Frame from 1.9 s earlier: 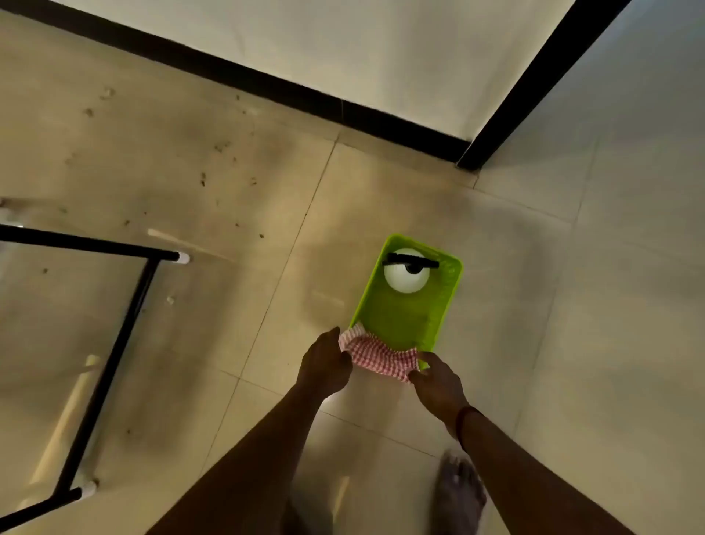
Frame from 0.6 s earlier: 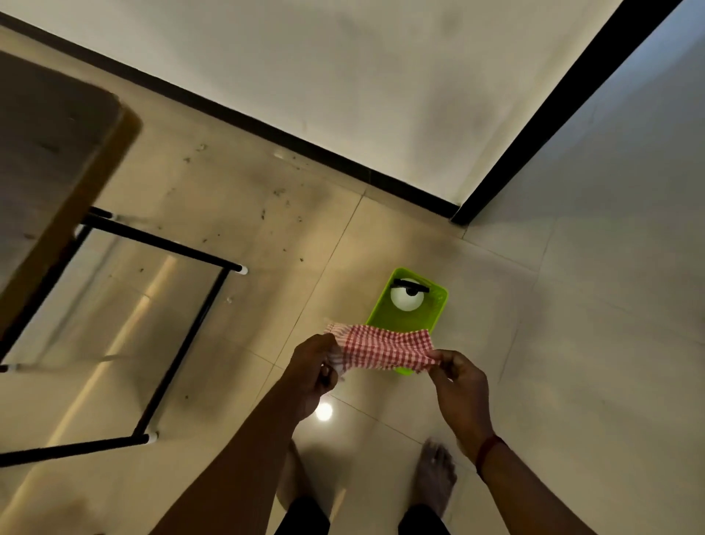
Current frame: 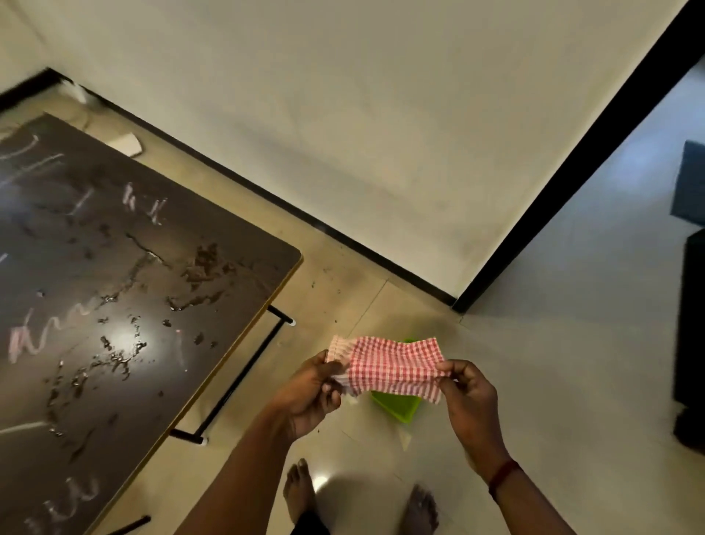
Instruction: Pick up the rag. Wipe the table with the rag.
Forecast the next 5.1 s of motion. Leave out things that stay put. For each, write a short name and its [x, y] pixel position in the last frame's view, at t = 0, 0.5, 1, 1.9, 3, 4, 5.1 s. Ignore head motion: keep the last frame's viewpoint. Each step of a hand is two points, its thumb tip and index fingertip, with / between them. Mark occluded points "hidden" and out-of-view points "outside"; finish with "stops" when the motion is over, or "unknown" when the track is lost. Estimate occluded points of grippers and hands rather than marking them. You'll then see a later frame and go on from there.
red and white checkered rag: [388, 367] [335, 413] [212, 440] [240, 298] [231, 291] [226, 281] [207, 285]
left hand: [345, 367]/[352, 362] [274, 461]/[230, 388] [158, 472]/[152, 475] [210, 328]/[199, 322] [214, 325]/[202, 330] [167, 396]/[150, 402] [155, 391]/[136, 391]
right hand: [441, 380]/[437, 370] [401, 390]/[392, 382] [275, 395]/[258, 380] [267, 247]/[258, 241] [271, 260]/[269, 256] [207, 322]/[202, 288] [193, 325]/[188, 296]

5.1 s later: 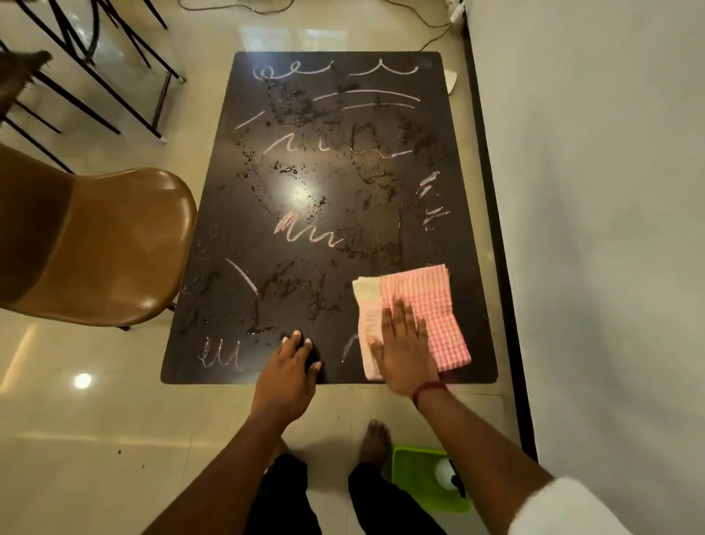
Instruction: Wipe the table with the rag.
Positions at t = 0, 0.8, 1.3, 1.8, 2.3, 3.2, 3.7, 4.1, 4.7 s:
red and white checkered rag: [411, 321] [437, 318] [426, 327] [394, 331] [357, 337] [336, 326] [318, 329] [310, 328] [288, 314]
left hand: [318, 360]/[308, 337] [314, 376]/[306, 334] [307, 383]/[304, 337] [287, 358]/[296, 322] [204, 343]/[207, 308] [181, 354]/[191, 316] [168, 352]/[178, 321] [172, 352]/[181, 318] [167, 355]/[178, 317]
right hand: [376, 339]/[391, 309] [399, 328]/[421, 301] [392, 343]/[409, 316] [363, 349]/[379, 320] [329, 366]/[343, 328] [294, 338]/[324, 309] [273, 340]/[305, 312] [274, 344]/[302, 312] [254, 329]/[274, 297]

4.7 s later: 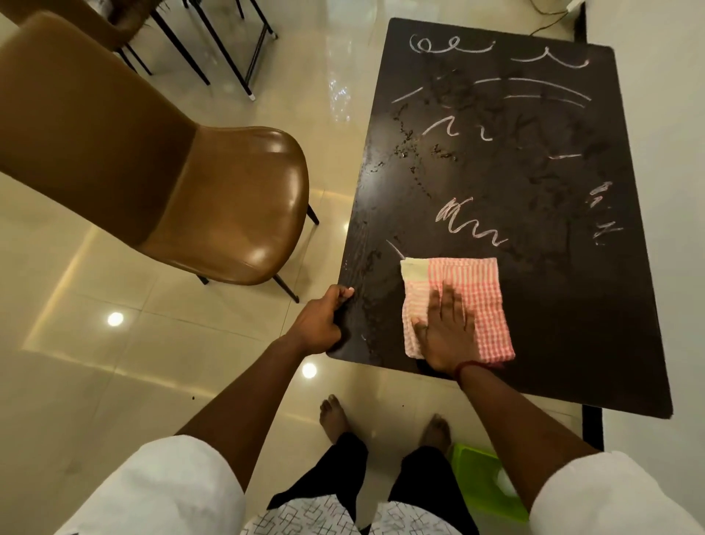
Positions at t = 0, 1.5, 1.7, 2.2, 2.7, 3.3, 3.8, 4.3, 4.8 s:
red and white checkered rag: [456, 310] [392, 300] [431, 301] [416, 278] [412, 258] [409, 253] [426, 247] [449, 250] [480, 253]
left hand: [337, 331]/[348, 295] [336, 322]/[339, 299] [333, 326]/[340, 303] [338, 329]/[342, 308] [355, 333]/[358, 309] [377, 335]/[361, 293] [385, 316]/[356, 282] [399, 304]/[367, 271] [408, 304]/[376, 263]
right hand: [418, 320]/[437, 290] [356, 311]/[370, 285] [396, 305]/[412, 285] [383, 289]/[397, 260] [380, 272]/[392, 241] [374, 271]/[386, 237] [393, 264]/[402, 231] [414, 262]/[426, 232] [446, 262]/[460, 234]

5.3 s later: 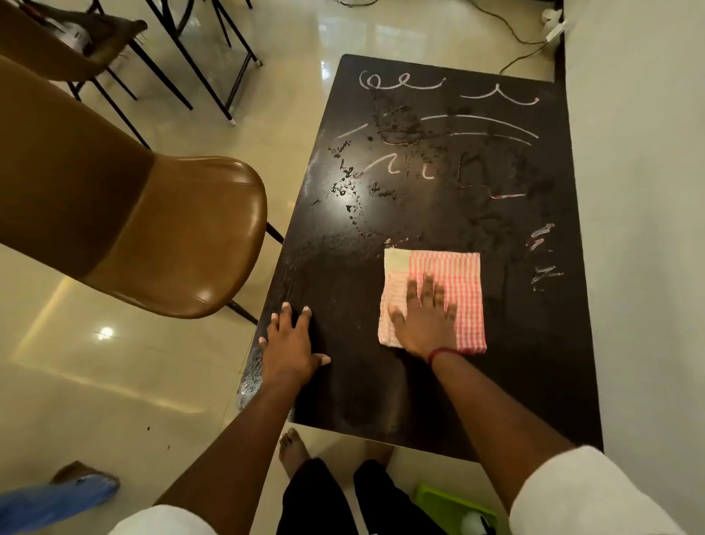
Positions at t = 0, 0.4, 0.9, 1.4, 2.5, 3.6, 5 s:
red and white checkered rag: [433, 300] [453, 293] [476, 303] [502, 313] [570, 321] [550, 293] [531, 252]
left hand: [326, 356]/[303, 305] [327, 358]/[305, 305] [375, 365]/[360, 294] [404, 371]/[386, 301] [401, 369]/[384, 300] stops
right hand: [394, 307]/[415, 278] [418, 297]/[438, 270] [439, 304]/[461, 278] [463, 313]/[484, 289] [534, 314]/[564, 298] [508, 285]/[539, 271] [489, 254]/[513, 233]

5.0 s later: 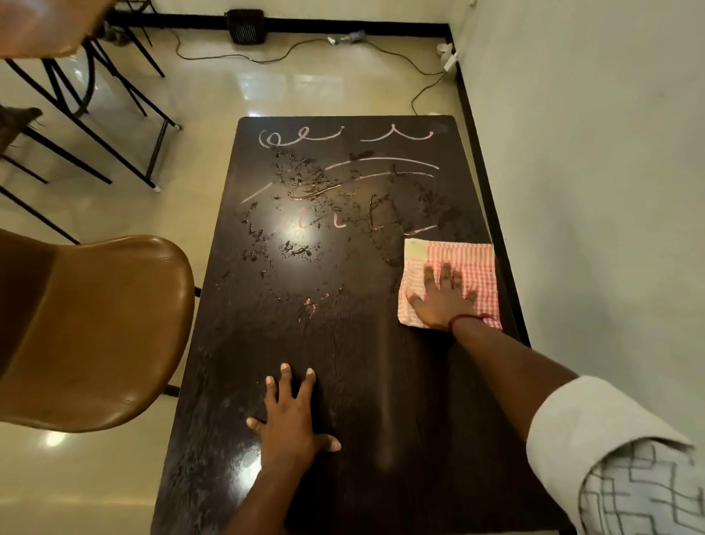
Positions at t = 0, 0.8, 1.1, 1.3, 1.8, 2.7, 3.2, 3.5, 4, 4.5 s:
red and white checkered rag: [449, 283] [396, 311] [368, 292] [367, 311] [355, 297] [289, 279] [266, 287] [255, 312] [237, 307] [283, 296]
left hand: [338, 442]/[308, 365] [280, 390]/[248, 333] [257, 390]/[228, 327] [240, 371]/[212, 320] [236, 368]/[213, 320] [234, 369]/[212, 319] [211, 363]/[187, 337] [206, 374]/[192, 349] stops
right hand: [410, 293]/[430, 266] [354, 323]/[373, 294] [332, 307]/[349, 276] [324, 325]/[350, 295] [317, 305]/[340, 280] [252, 298]/[272, 266] [229, 309]/[247, 275] [214, 334]/[234, 298] [198, 337]/[210, 301] [247, 314]/[261, 282]

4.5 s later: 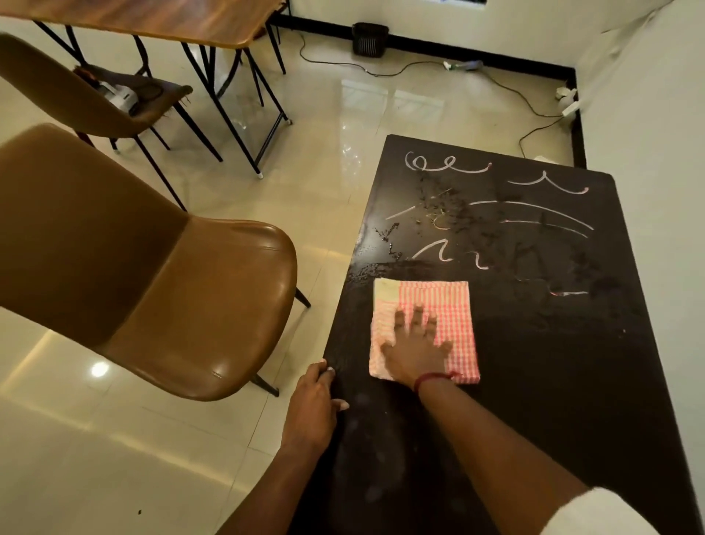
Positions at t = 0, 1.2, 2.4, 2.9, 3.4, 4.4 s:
red and white checkered rag: [424, 330] [513, 325] [635, 340] [557, 337] [528, 372] [432, 433]
left hand: [344, 397]/[333, 359] [452, 362]/[423, 318] [465, 365]/[441, 320] [466, 365]/[442, 320] [405, 351]/[390, 310] [313, 421]/[307, 388]
right hand: [385, 338]/[401, 308] [473, 330]/[489, 300] [597, 335]/[621, 318] [516, 340]/[533, 313] [484, 377]/[505, 349] [403, 457]/[410, 414]

